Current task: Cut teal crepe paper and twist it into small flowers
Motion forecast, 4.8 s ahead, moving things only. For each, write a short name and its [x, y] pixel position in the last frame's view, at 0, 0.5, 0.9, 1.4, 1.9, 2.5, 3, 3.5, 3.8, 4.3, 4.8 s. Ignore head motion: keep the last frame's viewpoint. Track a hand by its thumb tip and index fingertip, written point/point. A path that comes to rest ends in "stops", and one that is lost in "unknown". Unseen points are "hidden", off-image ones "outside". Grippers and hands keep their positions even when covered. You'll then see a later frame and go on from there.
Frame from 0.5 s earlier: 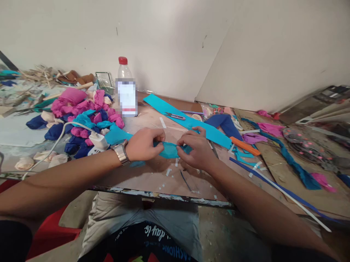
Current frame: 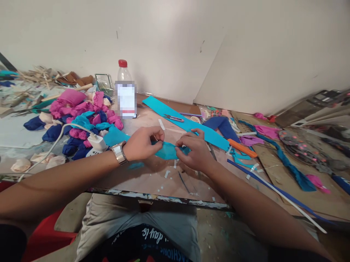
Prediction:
teal crepe paper strip: [168, 151] [167, 158] [167, 158] [166, 157] [165, 158] [168, 156] [168, 156] [168, 154] [168, 155] [168, 156] [169, 148]
left hand: [159, 144]/[162, 143] [167, 153]/[162, 158] [166, 152]/[161, 157] [162, 153]/[161, 158] [167, 150]/[163, 156] [167, 151]/[168, 154] [168, 151]/[168, 153] [168, 150]/[168, 151] [167, 150]/[168, 153] [166, 151]/[166, 156] [161, 141]/[165, 143]
right hand: [177, 147]/[178, 149] [171, 151]/[171, 154] [170, 151]/[170, 153] [171, 150]/[170, 154] [170, 150]/[168, 153] [172, 149]/[171, 151] [172, 149]/[171, 151] [172, 150]/[171, 150] [171, 150]/[171, 150] [173, 149]/[173, 151] [179, 142]/[179, 145]

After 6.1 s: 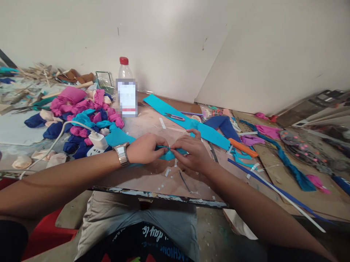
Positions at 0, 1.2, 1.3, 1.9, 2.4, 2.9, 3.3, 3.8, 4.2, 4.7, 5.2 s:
teal crepe paper strip: [168, 155] [170, 154] [170, 154] [171, 152] [170, 148] [170, 153] [169, 155] stops
left hand: [167, 150]/[169, 153] [169, 147]/[167, 149] [169, 148]/[167, 149] [168, 148]/[166, 149] [162, 143]/[166, 145] [167, 148]/[166, 152] [166, 149]/[164, 151] [164, 150]/[160, 152] [166, 150]/[162, 152] [166, 149]/[167, 152] [168, 147]/[165, 153]
right hand: [173, 148]/[172, 151] [173, 147]/[173, 148] [173, 147]/[173, 149] [174, 146]/[174, 148] [177, 144]/[177, 146] [176, 147]/[176, 149] [172, 151]/[172, 150] stops

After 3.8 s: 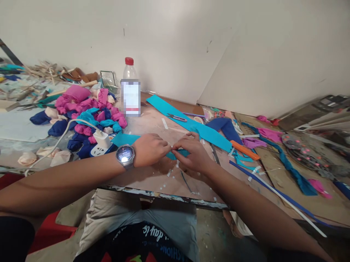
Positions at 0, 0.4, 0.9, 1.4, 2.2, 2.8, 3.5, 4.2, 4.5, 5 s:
left hand: [167, 150]/[162, 152] [168, 150]/[164, 152] [169, 150]/[169, 153] [171, 147]/[167, 153] [171, 148]/[169, 149] [171, 148]/[169, 148] [172, 149]/[169, 150] [170, 150]/[168, 151] [171, 152]/[164, 156] [170, 149]/[168, 154]

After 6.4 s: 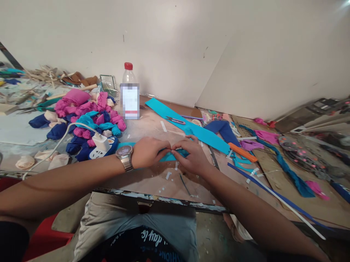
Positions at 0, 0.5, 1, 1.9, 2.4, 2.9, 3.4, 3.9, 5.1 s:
teal crepe paper strip: [169, 157] [170, 157] [169, 155] [166, 151] [165, 151] [165, 156] [166, 156] [168, 154] [173, 156]
left hand: [169, 150]/[168, 151] [170, 151]/[167, 152] [170, 149]/[167, 151] [170, 143]/[166, 149] [170, 143]/[167, 149] [171, 146]/[167, 152] [172, 148]/[165, 150] [173, 143]/[174, 144] [175, 146]/[173, 150]
right hand: [173, 151]/[172, 152] [173, 151]/[172, 152] [173, 148]/[172, 144] [182, 148]/[177, 145] [172, 153]/[178, 152] [170, 159]/[170, 152] [175, 155]/[176, 162] [183, 147]/[182, 149] [190, 141]/[194, 142]

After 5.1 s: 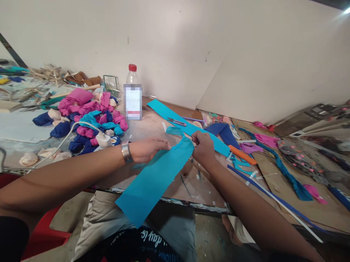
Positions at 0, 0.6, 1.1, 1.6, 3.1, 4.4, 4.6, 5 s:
teal crepe paper strip: [174, 157] [178, 160] [178, 160] [178, 160] [168, 164] [165, 167] stops
left hand: [177, 147]/[175, 150] [177, 154]/[174, 155] [179, 156]/[171, 156] [178, 151]/[171, 154] [168, 156]/[161, 159] [172, 159]/[163, 162] stops
right hand: [191, 142]/[195, 144] [189, 139]/[192, 141] [185, 138]/[184, 131] [188, 137]/[185, 126] [174, 153]/[175, 156] [173, 157]/[171, 159] stops

